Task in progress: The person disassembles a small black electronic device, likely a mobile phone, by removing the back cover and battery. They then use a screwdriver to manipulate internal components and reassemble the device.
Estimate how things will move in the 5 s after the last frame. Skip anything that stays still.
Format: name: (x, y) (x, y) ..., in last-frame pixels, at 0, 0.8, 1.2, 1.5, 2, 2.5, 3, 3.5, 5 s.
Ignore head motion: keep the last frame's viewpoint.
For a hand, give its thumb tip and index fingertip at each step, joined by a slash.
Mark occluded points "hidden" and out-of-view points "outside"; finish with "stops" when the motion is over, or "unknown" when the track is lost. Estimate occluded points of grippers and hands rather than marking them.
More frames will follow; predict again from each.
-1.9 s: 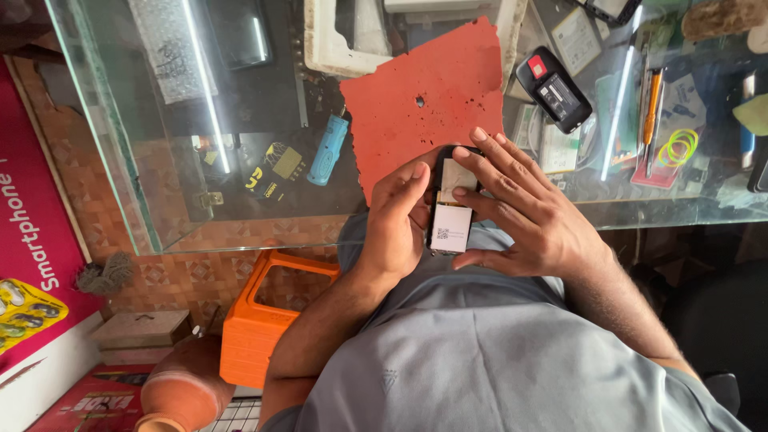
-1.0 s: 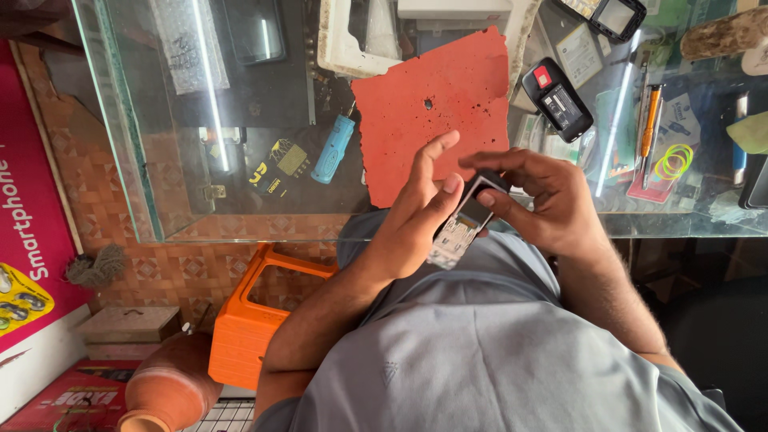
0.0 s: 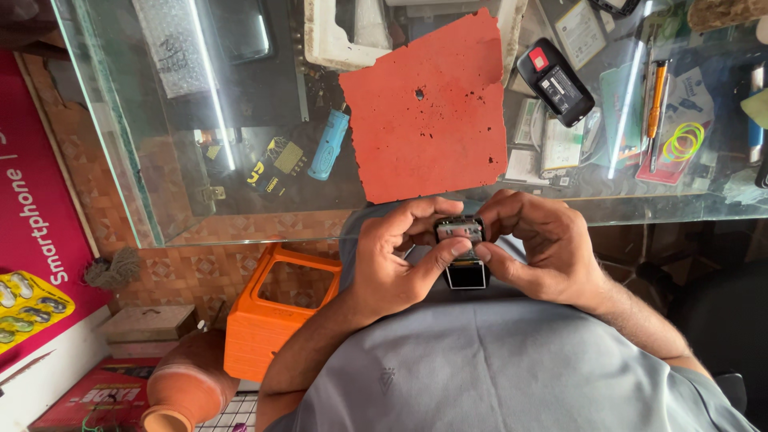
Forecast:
left hand: (464, 243)/(457, 207) (458, 245)/(448, 226) (457, 245)/(447, 232) (455, 240)/(445, 228) (454, 241)/(447, 228) (455, 243)/(453, 227) (452, 265)/(464, 247) (453, 257)/(464, 237) (464, 270)/(460, 211)
right hand: (486, 253)/(481, 225) (488, 233)/(493, 228) (492, 248)/(491, 239) (478, 245)/(488, 235) (482, 249)/(484, 236) (484, 250)/(481, 232) (485, 255)/(497, 242) (482, 245)/(488, 234) (475, 260)/(481, 215)

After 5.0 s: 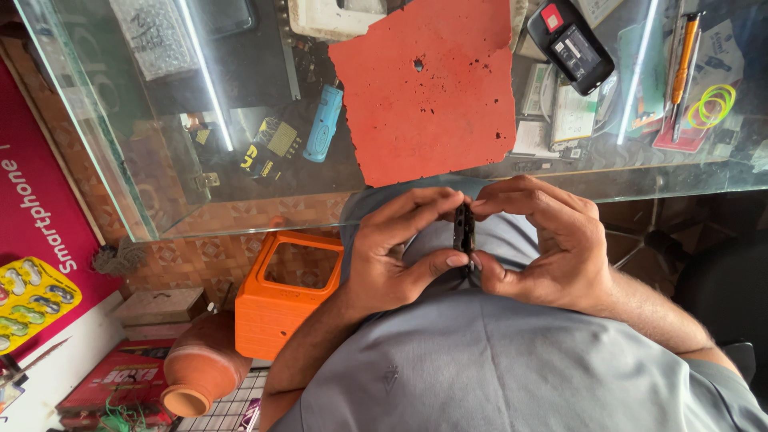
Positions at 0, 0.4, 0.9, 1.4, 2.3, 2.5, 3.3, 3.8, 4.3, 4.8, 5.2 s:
opened black mobile phone: (464, 236) (460, 233) (460, 233) (459, 230) (456, 230) (455, 229) (459, 228) (458, 228) (458, 229) (454, 220) (460, 228)
left hand: (466, 262)/(460, 199) (451, 250)/(448, 193) (457, 260)/(453, 202) (458, 262)/(454, 204) (456, 263)/(453, 207) (455, 260)/(452, 205) (460, 249)/(449, 194) (458, 254)/(450, 199) (458, 250)/(452, 200) (438, 201)/(432, 157) (453, 206)/(443, 164)
right hand: (477, 250)/(482, 203) (475, 243)/(488, 192) (468, 253)/(466, 209) (467, 250)/(464, 211) (464, 252)/(461, 214) (464, 250)/(459, 213) (473, 240)/(464, 203) (470, 246)/(460, 208) (467, 249)/(456, 211) (471, 230)/(459, 187) (477, 225)/(459, 180)

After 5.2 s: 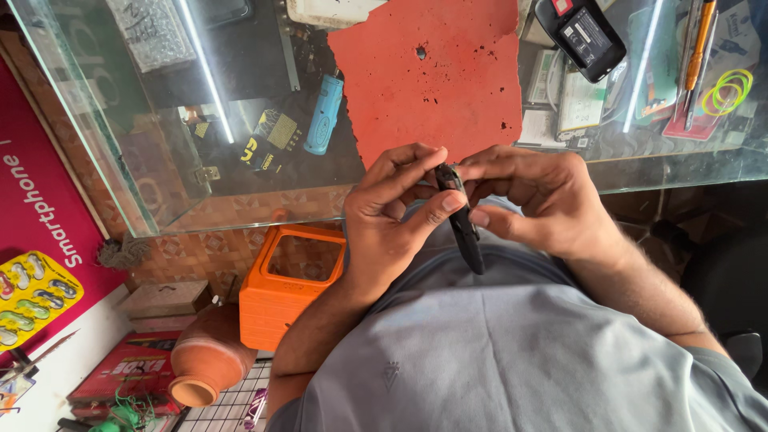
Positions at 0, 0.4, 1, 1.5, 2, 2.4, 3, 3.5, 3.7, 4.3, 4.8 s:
opened black mobile phone: (462, 220) (489, 229) (478, 214) (477, 217) (488, 208) (494, 220) (489, 234) (477, 222) (475, 219) (492, 204) (499, 215)
left hand: (454, 198)/(445, 154) (470, 190)/(467, 158) (474, 253)/(462, 168) (472, 257)/(462, 180) (499, 250)/(460, 170) (501, 269)/(470, 185) (491, 279)/(472, 207) (483, 269)/(463, 195) (483, 268)/(463, 188) (460, 184)/(451, 151) (458, 170)/(467, 151)
right hand: (479, 216)/(461, 171) (521, 208)/(474, 171) (486, 236)/(489, 185) (481, 234)/(500, 192) (509, 232)/(506, 184) (512, 242)/(511, 197) (502, 250)/(516, 210) (486, 239)/(494, 210) (482, 237)/(486, 213) (504, 190)/(480, 166) (500, 176)/(487, 143)

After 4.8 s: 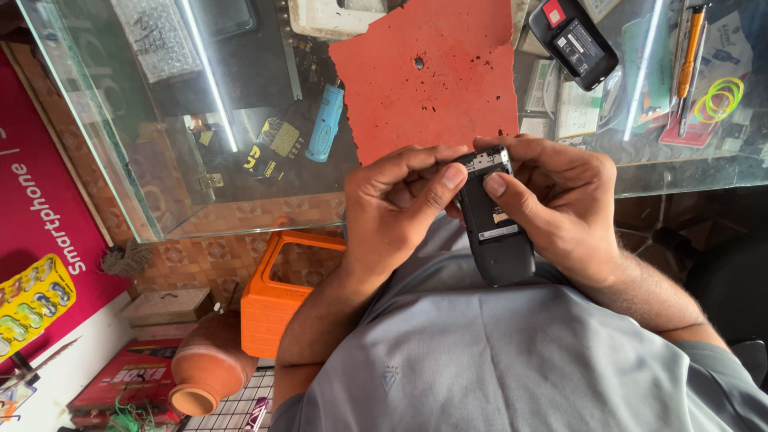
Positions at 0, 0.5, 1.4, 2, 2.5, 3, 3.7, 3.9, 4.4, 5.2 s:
opened black mobile phone: (494, 216) (500, 224) (495, 199) (495, 201) (497, 199) (493, 185) (467, 203) (470, 211) (473, 214) (459, 203)
left hand: (454, 172)/(462, 153) (449, 169)/(460, 160) (456, 169)/(461, 150) (456, 167)/(461, 154) (462, 168)/(465, 156) (462, 166)/(457, 138) (461, 206)/(466, 180) (469, 214)/(467, 190) (463, 213)/(475, 195) (455, 196)/(464, 186)
right hand: (495, 178)/(482, 146) (516, 169)/(488, 139) (484, 181)/(483, 169) (487, 176)/(482, 169) (490, 174)/(495, 170) (491, 169)/(499, 157) (494, 212)/(489, 177) (497, 231)/(495, 191) (488, 221)/(505, 203) (475, 206)/(491, 183)

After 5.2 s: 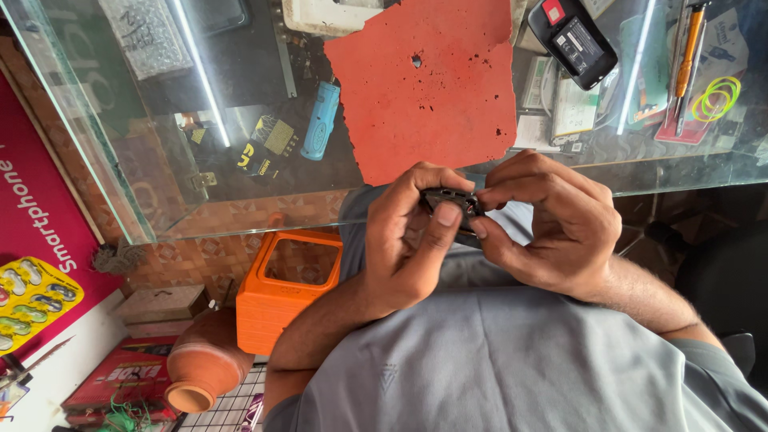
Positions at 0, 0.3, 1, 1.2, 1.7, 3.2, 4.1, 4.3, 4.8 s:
opened black mobile phone: (457, 211) (463, 218) (464, 218) (464, 213) (445, 235) (453, 187) (484, 220) (480, 218) (480, 212)
thin metal pry tool: (676, 49) (676, 49) (676, 49) (676, 49) hidden (689, 32) (677, 206) (668, 214) (661, 243)
left hand: (453, 206)/(463, 195) (469, 211)/(473, 198) (469, 209)/(479, 198) (464, 204)/(473, 191) (422, 210)/(427, 214) (494, 201)/(473, 150) (505, 232)/(473, 210) (503, 227)/(470, 204) (502, 222)/(470, 205)
right hand: (473, 214)/(490, 191) (481, 228)/(500, 212) (479, 223)/(514, 219) (484, 219)/(500, 204) (464, 224)/(473, 200) (668, 72)/(673, 69) (564, 193)/(621, 184) (568, 193)/(622, 190) (550, 204)/(611, 206)

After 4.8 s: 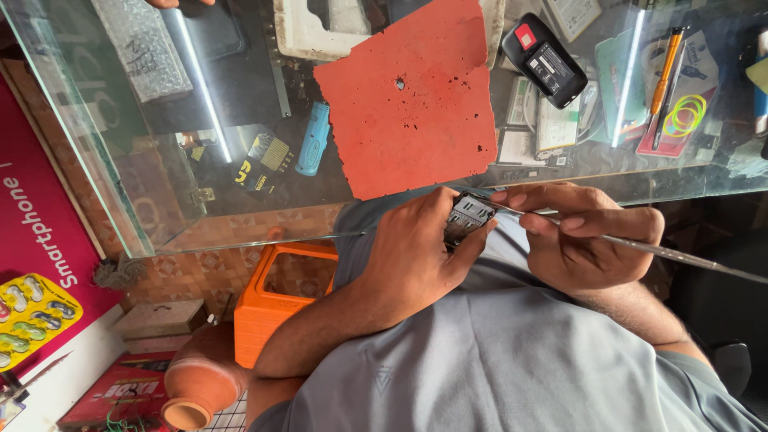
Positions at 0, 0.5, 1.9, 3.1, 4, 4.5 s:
opened black mobile phone: (469, 220) (478, 227) (470, 221) (450, 248) (456, 250) (450, 246)
thin metal pry tool: (624, 242) (619, 142) (564, 178) (479, 217) (494, 228) (479, 247)
left hand: (490, 229)/(460, 212) (496, 239)/(462, 225) (464, 252)/(463, 190) (441, 261)/(439, 212) (456, 287)/(444, 219) (451, 279)/(444, 213)
right hand: (534, 211)/(589, 212) (547, 168)/(579, 164) (494, 215)/(501, 193) (459, 262)/(475, 210) (472, 268)/(479, 232) (470, 268)/(463, 239)

